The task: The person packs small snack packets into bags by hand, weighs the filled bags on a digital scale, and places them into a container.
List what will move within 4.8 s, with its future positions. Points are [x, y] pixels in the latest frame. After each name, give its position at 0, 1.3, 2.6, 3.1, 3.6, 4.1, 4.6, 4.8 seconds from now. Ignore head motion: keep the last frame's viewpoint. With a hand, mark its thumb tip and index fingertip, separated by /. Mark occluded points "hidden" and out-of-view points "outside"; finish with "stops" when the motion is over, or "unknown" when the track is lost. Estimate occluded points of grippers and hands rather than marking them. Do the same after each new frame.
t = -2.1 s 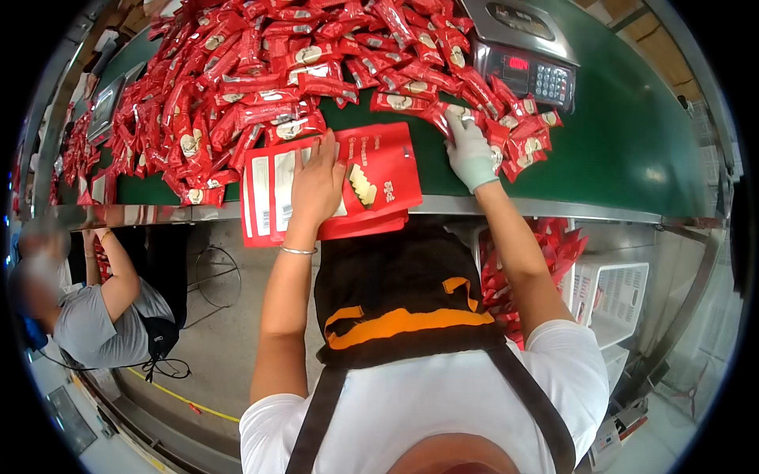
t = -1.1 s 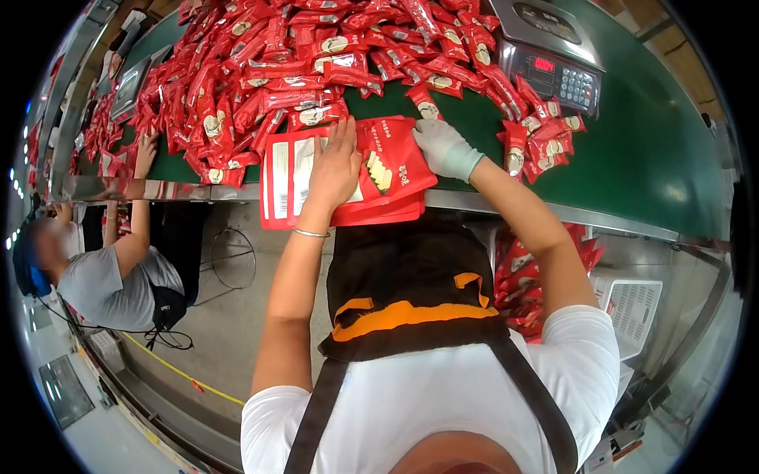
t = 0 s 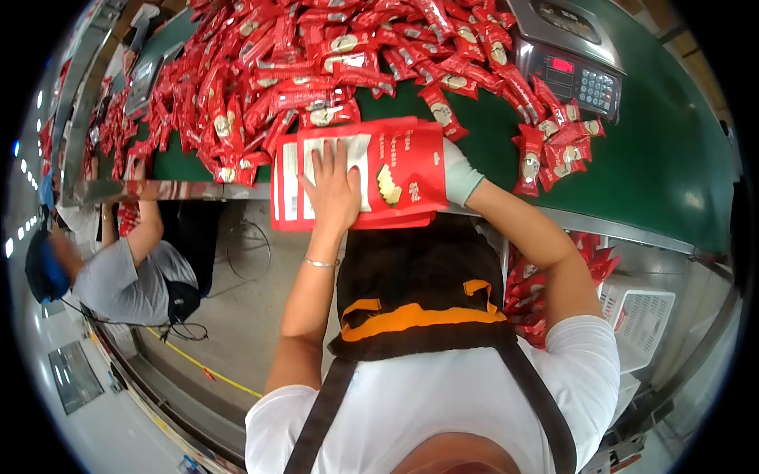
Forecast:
red snack bag with clear window: [372, 172] [374, 177] [373, 174] [362, 177] [368, 171] [369, 166] [572, 17] [587, 40]
small red snack packet: [441, 111] [441, 111] [478, 138] hidden hidden hidden hidden hidden
left hand: [352, 166]/[336, 137] [342, 166]/[318, 143] [351, 166]/[340, 137] [371, 162]/[361, 129] [378, 136]/[375, 116] [401, 119]/[394, 116] [407, 188]/[403, 152] [412, 193]/[409, 158]
right hand: [400, 160]/[390, 150] [381, 172]/[372, 167] [484, 158]/[487, 130] [400, 188]/[382, 171] [377, 178]/[363, 157] [447, 156]/[460, 133] [584, 44]/[581, 47] [620, 66]/[595, 62]

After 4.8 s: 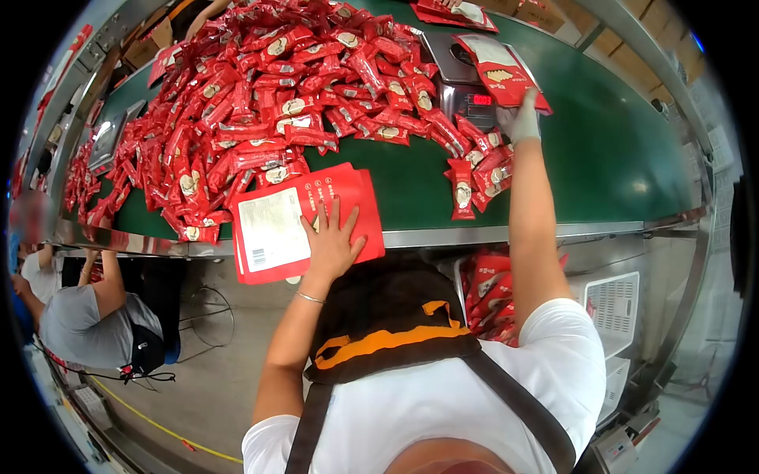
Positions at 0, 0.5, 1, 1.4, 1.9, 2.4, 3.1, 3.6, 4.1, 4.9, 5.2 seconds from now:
red snack bag with clear window: [500, 71] [500, 73] [500, 73] [500, 73] [627, 195] [566, 313] hidden hidden hidden hidden hidden
bunch of small red snack packets: [461, 190] [461, 190] [461, 190] [461, 190] [461, 190] [461, 190] [454, 176] [493, 170] [449, 164] [370, 204] hidden
left hand: [362, 235]/[355, 204] [363, 224]/[354, 197] [433, 74]/[432, 52] [417, 93]/[421, 72] [356, 258]/[353, 220] [338, 252]/[357, 222] [353, 233]/[346, 225] [351, 206]/[344, 196] [352, 215]/[338, 205] [344, 213]/[342, 212] [349, 210]/[348, 208]
right hand: [531, 86]/[510, 89] [538, 157]/[529, 156] [536, 160]/[528, 158] [556, 155]/[536, 154] [633, 158]/[630, 151] [570, 298]/[566, 301] [449, 195]/[452, 168] [493, 163]/[518, 163] [447, 195]/[453, 162] [390, 221]/[375, 191] [358, 212]/[341, 202]

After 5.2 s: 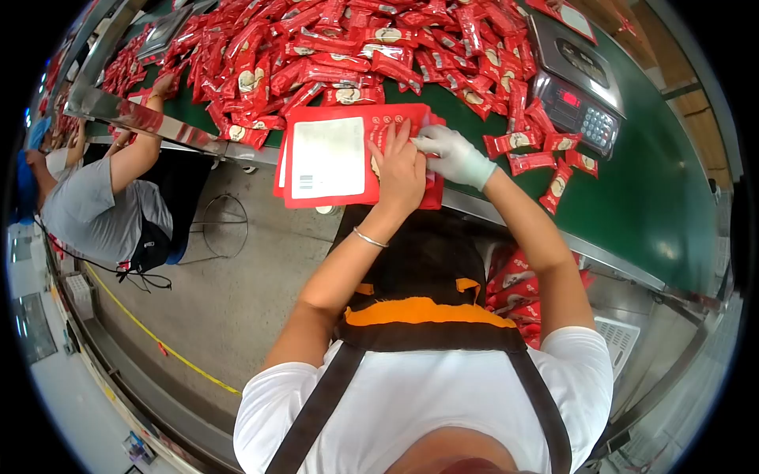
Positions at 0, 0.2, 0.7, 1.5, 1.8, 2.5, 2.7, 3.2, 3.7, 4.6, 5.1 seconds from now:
red snack bag with clear window: [356, 154] [347, 147] [402, 175] [394, 146] [391, 148] [391, 149] [387, 149] [389, 154] [390, 150] [382, 151] [388, 155]
small red snack packet: [556, 186] [556, 186] [556, 186] [556, 186] [576, 172] [470, 151] hidden hidden hidden hidden hidden
small red snack packet: [531, 162] [531, 162] [531, 162] [531, 162] [531, 162] [467, 154] hidden hidden hidden hidden hidden
small red snack packet: [511, 142] [511, 142] [511, 142] [511, 142] [511, 142] [511, 142] [511, 142] [527, 128] [505, 139] hidden hidden
left hand: [422, 153]/[420, 151] [396, 131]/[396, 136] [405, 129]/[404, 120] [390, 130]/[389, 100] [393, 131]/[393, 101] [398, 133]/[392, 99] [401, 133]/[395, 98] [402, 136]/[402, 109] [401, 137]/[403, 110] [400, 137]/[398, 104] [401, 138]/[404, 111]
right hand: [427, 158]/[414, 142] [412, 159]/[402, 141] [407, 167]/[394, 149] [437, 157]/[434, 147] [567, 184]/[578, 166] [482, 166]/[473, 145] [420, 161]/[411, 142] [523, 119]/[543, 104] [512, 168]/[515, 140] [422, 142]/[404, 134] [430, 169]/[422, 154]

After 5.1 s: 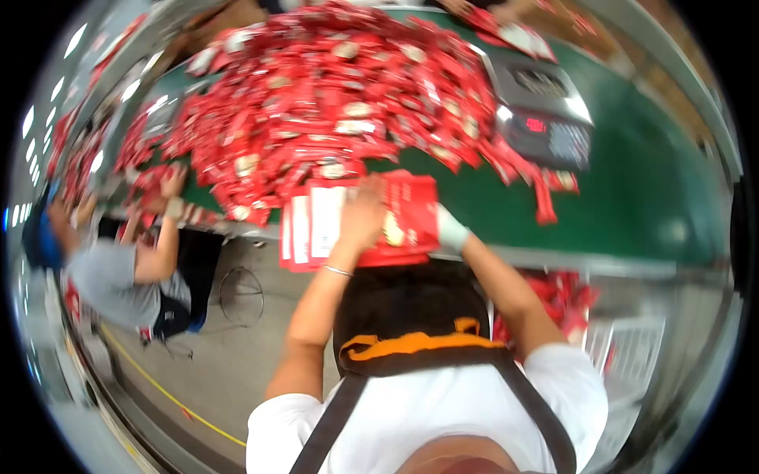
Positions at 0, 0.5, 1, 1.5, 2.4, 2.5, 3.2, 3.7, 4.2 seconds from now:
red snack bag with clear window: [375, 219] [377, 216] [368, 214] [363, 214] [563, 103] [564, 104] [566, 106] [650, 366] [561, 334]
small red snack packet: [544, 199] [500, 216] hidden hidden hidden hidden hidden hidden hidden
left hand: [381, 203]/[381, 177] [383, 199]/[380, 173] [407, 184]/[401, 176] [422, 173]/[417, 175] [392, 268]/[402, 225] [387, 260]/[400, 225] [423, 250]/[433, 218] stops
right hand: [412, 225]/[404, 213] [500, 218]/[506, 203] [405, 218]/[392, 208] [381, 220]/[371, 210] [578, 112]/[568, 112] [596, 145]/[573, 135] [587, 111]/[575, 106] [657, 366]/[657, 363] [554, 334]/[559, 341]

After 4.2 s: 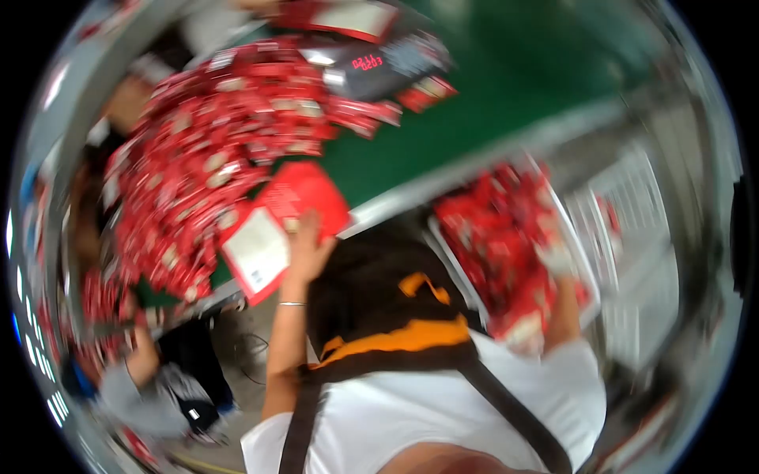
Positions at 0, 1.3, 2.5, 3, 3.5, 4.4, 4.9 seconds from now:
red snack bag with clear window: [280, 235] [276, 236] [273, 236] [283, 228] [306, 227] [293, 227] [291, 234]
bunch of small red snack packets: [365, 115] [358, 116] [324, 200] hidden hidden hidden hidden
left hand: [330, 237]/[317, 211] [312, 198]/[306, 205] [295, 212]/[291, 216] [317, 202]/[318, 208] [283, 204]/[282, 197] [275, 224]/[261, 204] [273, 224]/[261, 205]
right hand: [531, 241]/[543, 244] [370, 118]/[367, 89] [343, 202]/[317, 187] [310, 227]/[296, 221] [295, 229]/[286, 224] [373, 110]/[363, 102] [308, 143]/[301, 116]

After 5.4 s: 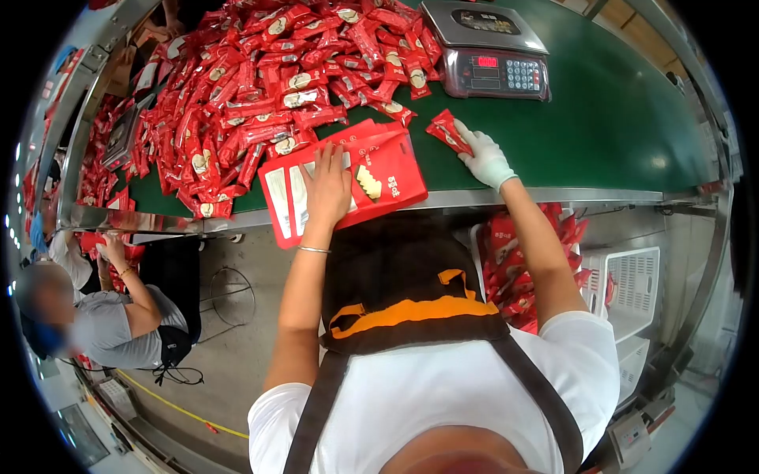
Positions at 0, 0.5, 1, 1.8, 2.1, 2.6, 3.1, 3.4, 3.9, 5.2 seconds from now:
red snack bag with clear window: [356, 180] [341, 174] [347, 178] [352, 181] [353, 185] [355, 184] [354, 184] [353, 184] [354, 183] [342, 180]
bunch of small red snack packets: hidden hidden hidden [426, 121] [437, 118] [457, 113] [446, 160] hidden hidden hidden
small red snack packet: hidden hidden hidden [394, 101] [394, 101] [394, 101] [442, 162] hidden hidden hidden
left hand: [346, 169]/[338, 145] [353, 174]/[339, 145] [351, 168]/[332, 141] [355, 167]/[344, 144] [356, 167]/[345, 144] [350, 164]/[339, 142] [344, 165]/[330, 145] [348, 167]/[339, 142] [349, 168]/[341, 145] [372, 173]/[356, 139]
right hand: [464, 153]/[459, 118] [397, 170]/[381, 164] [355, 173]/[347, 168] [440, 125]/[430, 105] [390, 95]/[399, 70] [460, 128]/[463, 101] [460, 176]/[451, 149] [396, 170]/[385, 158] [418, 78]/[429, 67] [353, 178]/[348, 168]

